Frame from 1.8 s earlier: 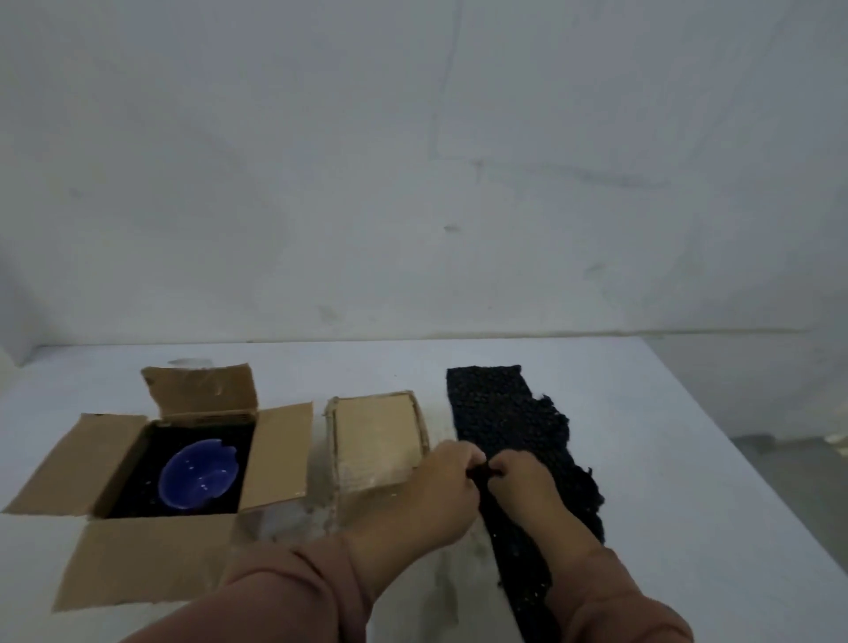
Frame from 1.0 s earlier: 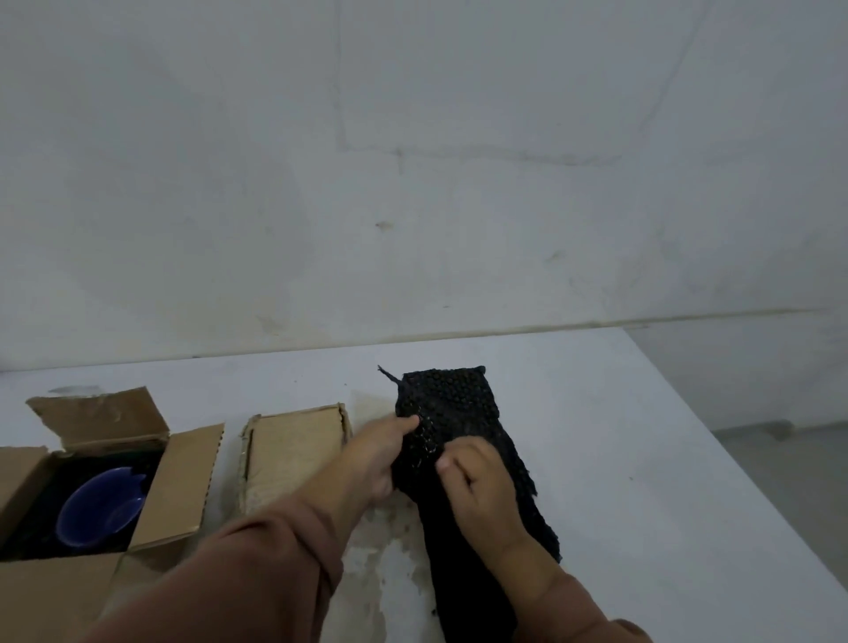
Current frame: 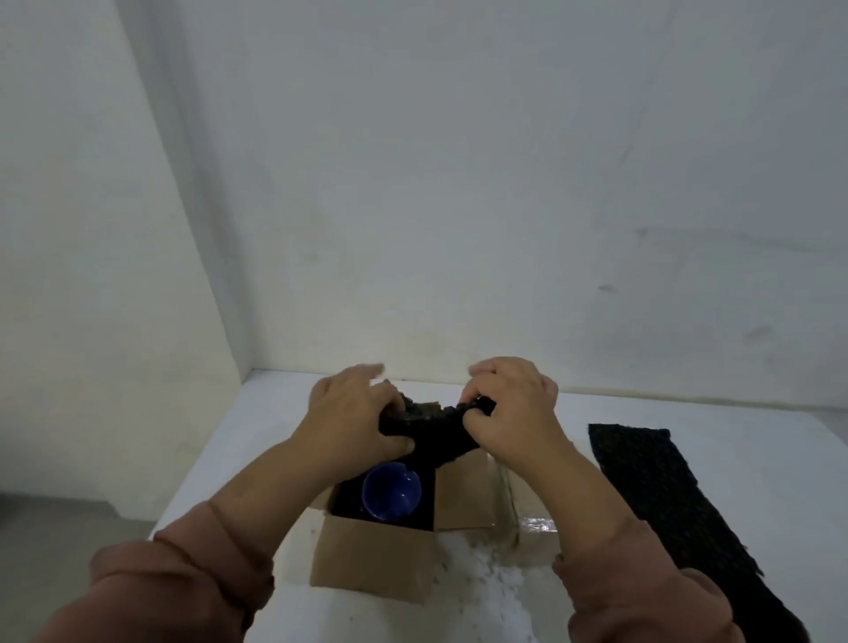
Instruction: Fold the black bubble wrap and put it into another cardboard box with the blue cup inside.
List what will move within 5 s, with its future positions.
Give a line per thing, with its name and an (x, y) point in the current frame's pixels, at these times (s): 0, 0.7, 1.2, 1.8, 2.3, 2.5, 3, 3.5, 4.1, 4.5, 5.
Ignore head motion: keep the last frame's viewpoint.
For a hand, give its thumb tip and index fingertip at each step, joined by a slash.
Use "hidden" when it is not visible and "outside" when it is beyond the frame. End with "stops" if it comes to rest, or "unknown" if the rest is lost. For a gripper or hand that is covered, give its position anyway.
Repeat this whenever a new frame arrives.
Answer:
small black bubble wrap sheet: (432, 431) (384, 467) (374, 469) (388, 480) (376, 482) (383, 485) stops
long black bubble wrap sheet: (686, 517) (686, 517) (686, 517) (686, 517) (686, 517) (686, 517) (686, 517) (686, 517) (651, 546) (580, 473) (459, 402)
left hand: (413, 437)/(405, 404) (347, 459)/(355, 452) (358, 422)/(376, 446) (356, 456)/(362, 424) (371, 496)/(383, 444) (363, 500)/(375, 455) (348, 493)/(374, 453) (585, 532)/(610, 523) (687, 497)/(690, 523) (612, 396)/(627, 395) (435, 351)/(427, 316)
right hand: (472, 412)/(456, 406) (434, 446)/(438, 434) (411, 460)/(396, 452) (429, 458)/(414, 449) (386, 475)/(394, 451) (391, 511)/(404, 451) (403, 486)/(410, 444) (631, 551)/(645, 547) (691, 533)/(706, 550) (681, 430)/(708, 432) (526, 343)/(525, 318)

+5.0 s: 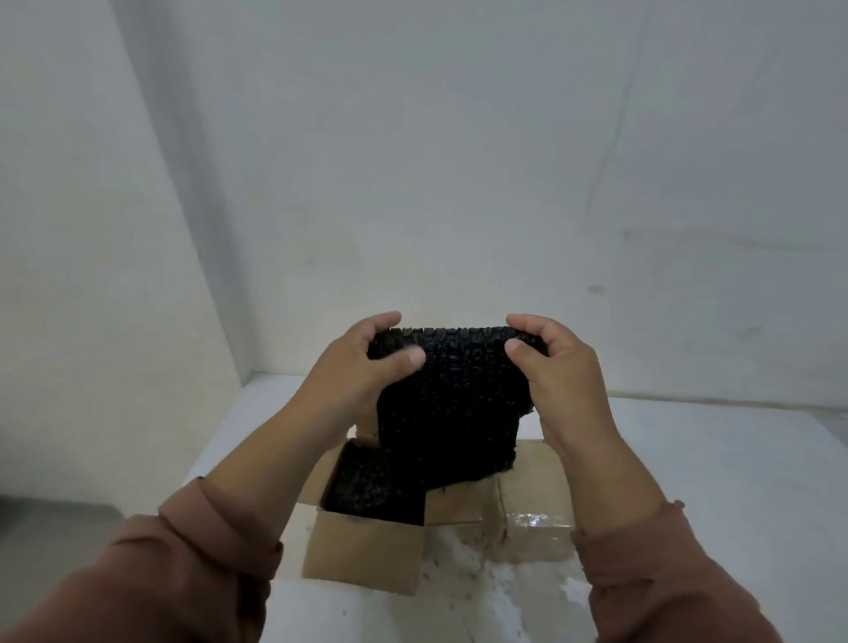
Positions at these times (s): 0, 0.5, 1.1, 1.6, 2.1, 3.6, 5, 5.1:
long black bubble wrap sheet: (450, 402) (387, 369) (390, 429) (387, 484) (388, 446) (380, 488) (388, 485) (388, 484)
left hand: (418, 349)/(410, 316) (317, 350)/(352, 323) (320, 378)/(333, 366) (351, 437)/(367, 415) (358, 429)/(340, 383) (340, 484)/(359, 453) (372, 500)/(375, 477) (377, 488)/(374, 481)
right hand: (505, 341)/(502, 317) (432, 306)/(433, 298) (439, 398)/(408, 394) (408, 421)/(412, 421) (409, 428)/(393, 391) (404, 491)/(396, 443) (392, 492)/(392, 473) (393, 487)/(397, 480)

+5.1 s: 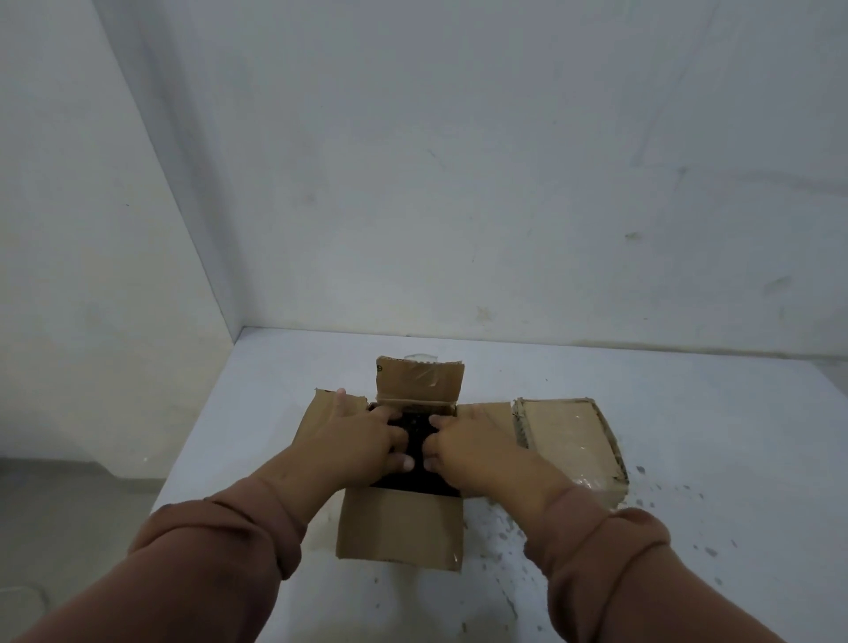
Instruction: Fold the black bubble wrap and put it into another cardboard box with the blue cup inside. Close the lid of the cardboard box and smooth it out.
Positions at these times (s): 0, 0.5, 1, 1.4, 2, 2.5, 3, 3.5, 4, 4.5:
long black bubble wrap sheet: (416, 451) (395, 443) (423, 441) (430, 450) hidden hidden hidden hidden hidden hidden
left hand: (408, 458)/(401, 448) (306, 423)/(297, 399) (387, 451)/(395, 428) (385, 469)/(394, 434) (354, 520)/(389, 456) (371, 457)/(356, 448) (373, 457)/(370, 421) (375, 458)/(371, 406) (376, 499)/(404, 462) (370, 506)/(397, 474)
right hand: (426, 457)/(425, 447) (417, 458)/(390, 436) (426, 461)/(404, 447) (494, 448)/(491, 414) (466, 484)/(435, 471) (440, 468)/(461, 467) (434, 378)/(421, 342) (441, 464)/(429, 447) (441, 481)/(435, 465) (449, 537)/(433, 477)

